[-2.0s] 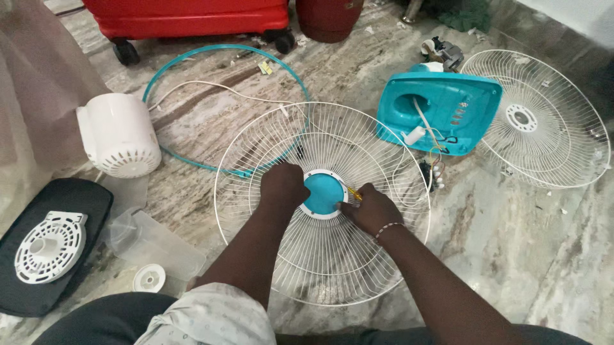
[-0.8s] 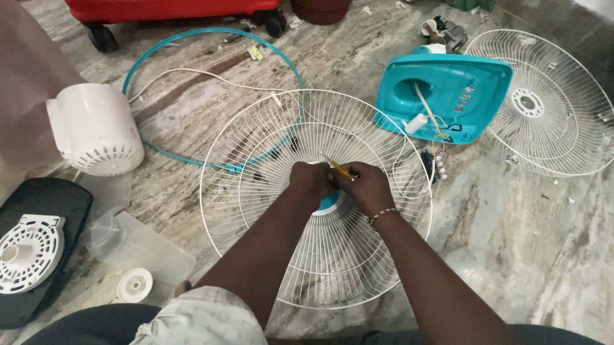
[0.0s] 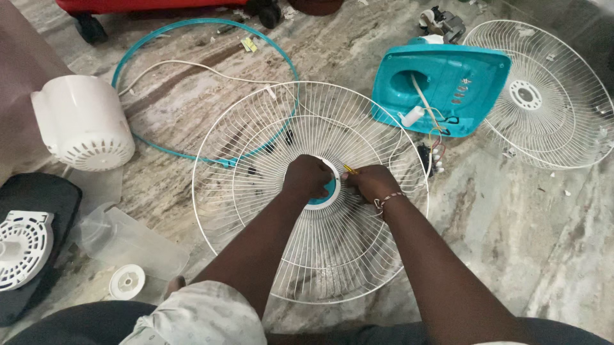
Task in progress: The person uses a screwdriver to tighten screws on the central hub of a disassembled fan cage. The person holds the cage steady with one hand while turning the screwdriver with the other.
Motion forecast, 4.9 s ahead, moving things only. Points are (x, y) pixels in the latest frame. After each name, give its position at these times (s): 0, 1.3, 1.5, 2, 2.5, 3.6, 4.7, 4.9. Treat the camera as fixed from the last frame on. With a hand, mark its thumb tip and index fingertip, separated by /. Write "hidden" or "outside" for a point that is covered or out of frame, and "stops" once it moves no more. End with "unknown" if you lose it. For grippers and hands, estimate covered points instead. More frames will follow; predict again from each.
left hand: (329, 186)/(329, 174) (341, 178)/(333, 180) (340, 177)/(333, 179) (334, 178)/(331, 178) (342, 183)/(333, 184) stops
right hand: (344, 178)/(349, 186) (339, 178)/(354, 183) (339, 179)/(358, 182) (339, 176)/(345, 180) (357, 169)/(360, 170) (363, 173)/(368, 178) (358, 175)/(368, 170) (356, 170)/(368, 165)

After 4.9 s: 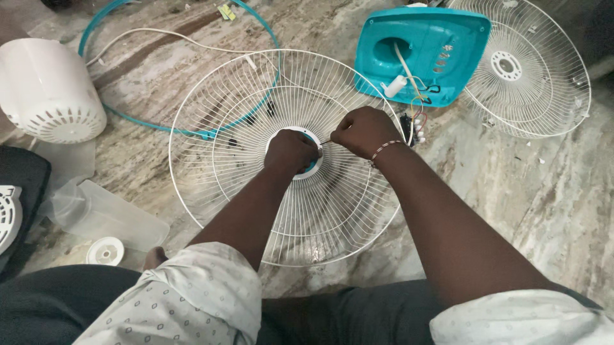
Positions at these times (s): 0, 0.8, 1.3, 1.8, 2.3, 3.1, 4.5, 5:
small yellow screwdriver: (332, 140) (331, 143) (330, 145) (324, 144) (318, 141) (308, 136) hidden hidden
left hand: (319, 157)/(308, 153) (320, 156)/(313, 153) (320, 156)/(313, 154) (319, 151)/(312, 149) (322, 153)/(314, 146) (314, 151)/(309, 142) (320, 150)/(311, 141) (320, 146)/(317, 142)
right hand: (332, 138)/(344, 134) (333, 142)/(345, 139) (331, 143)/(344, 141) (326, 143)/(339, 139) (318, 148)/(326, 132) (312, 142)/(321, 137) (322, 138)/(325, 133) (316, 121)/(330, 124)

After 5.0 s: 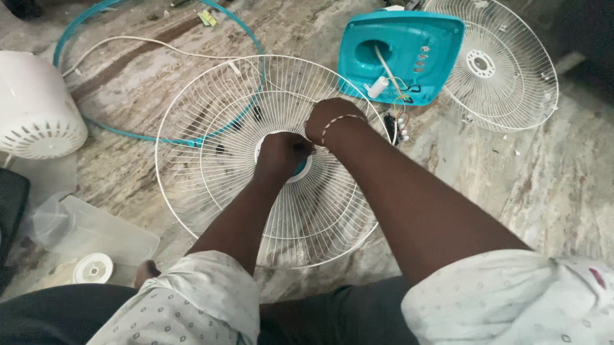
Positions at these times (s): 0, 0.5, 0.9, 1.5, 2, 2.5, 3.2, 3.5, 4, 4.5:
small yellow screwdriver: hidden hidden hidden (299, 145) hidden hidden hidden hidden (318, 137) (317, 142)
left hand: (312, 149)/(309, 145) (313, 150)/(307, 142) (310, 147)/(304, 144) (309, 148)/(301, 144) (316, 161)/(305, 148) (314, 164)/(306, 147) (315, 156)/(312, 148) (317, 158)/(307, 149) (312, 154)/(313, 148) (318, 171)/(312, 148)
right hand: (307, 124)/(321, 126) (314, 138)/(316, 132) (304, 133)/(303, 131) (303, 148)/(316, 143) (314, 143)/(316, 132) (308, 143)/(312, 140) (320, 136)/(329, 137) (318, 144)/(322, 138) (306, 112)/(329, 135) (317, 138)/(329, 129)

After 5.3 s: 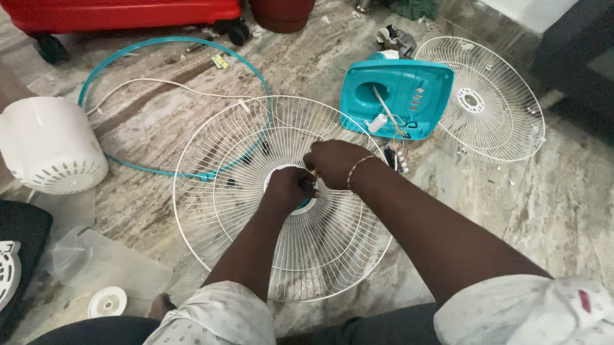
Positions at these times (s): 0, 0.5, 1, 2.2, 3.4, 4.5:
right hand: (321, 175)/(312, 171) (325, 167)/(333, 162) (330, 172)/(336, 168) (326, 170)/(327, 166) (317, 173)/(322, 166) (323, 173)/(330, 171)

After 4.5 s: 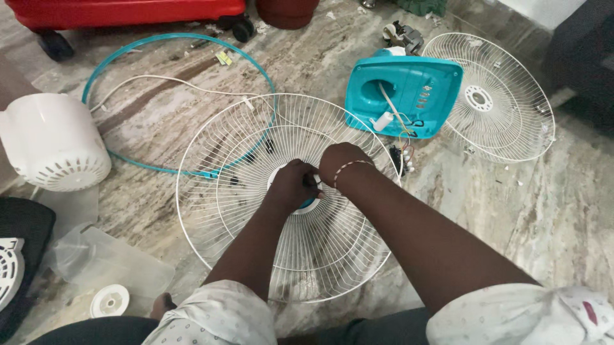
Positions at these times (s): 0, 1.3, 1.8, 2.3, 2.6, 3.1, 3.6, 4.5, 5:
white wire fan cage with teal hub: (295, 189) (292, 189) (294, 190) (297, 188) (296, 184) (300, 179) stops
small yellow screwdriver: hidden hidden hidden (356, 169) (366, 149) (424, 123) (420, 127) (417, 115) (409, 120)
left hand: (321, 199)/(317, 176) (322, 196)/(311, 168) (322, 198)/(317, 172) (328, 193)/(314, 191) (324, 189)/(314, 193) (329, 177)/(318, 175) (273, 174)/(272, 164) (282, 179)/(282, 162) (283, 180)/(283, 162)
right hand: (327, 172)/(334, 169) (315, 191)/(314, 184) (323, 182)/(311, 172) (360, 169)/(364, 166) (360, 150)/(366, 139) (414, 130)/(408, 142) (409, 135)/(406, 141) (411, 127)/(418, 137) (407, 134)/(411, 145)

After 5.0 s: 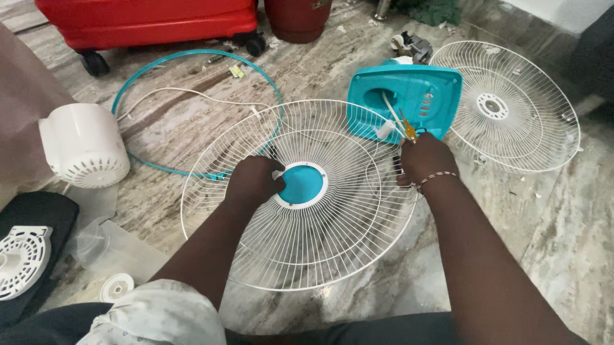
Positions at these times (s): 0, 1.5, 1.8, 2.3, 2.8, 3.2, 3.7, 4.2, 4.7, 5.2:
white wire fan cage with teal hub: (300, 185) (286, 196) stops
small yellow screwdriver: (408, 128) (284, 202) (279, 204) (279, 206) (280, 205) (280, 203) (297, 173) (289, 172) stops
left hand: (282, 186)/(283, 169) (272, 192)/(275, 175) (271, 191)/(274, 178) (272, 193)/(274, 180) (269, 193)/(273, 180) (270, 191)/(274, 179) (272, 191)/(272, 183) stops
right hand: (406, 142)/(411, 154) (297, 210)/(283, 200) (294, 211)/(281, 198) (293, 208)/(281, 184) (295, 211)/(282, 188) (295, 207)/(283, 193) (295, 180)/(305, 166) (294, 174)/(295, 170) (293, 179)/(294, 174) (290, 178)/(292, 173)

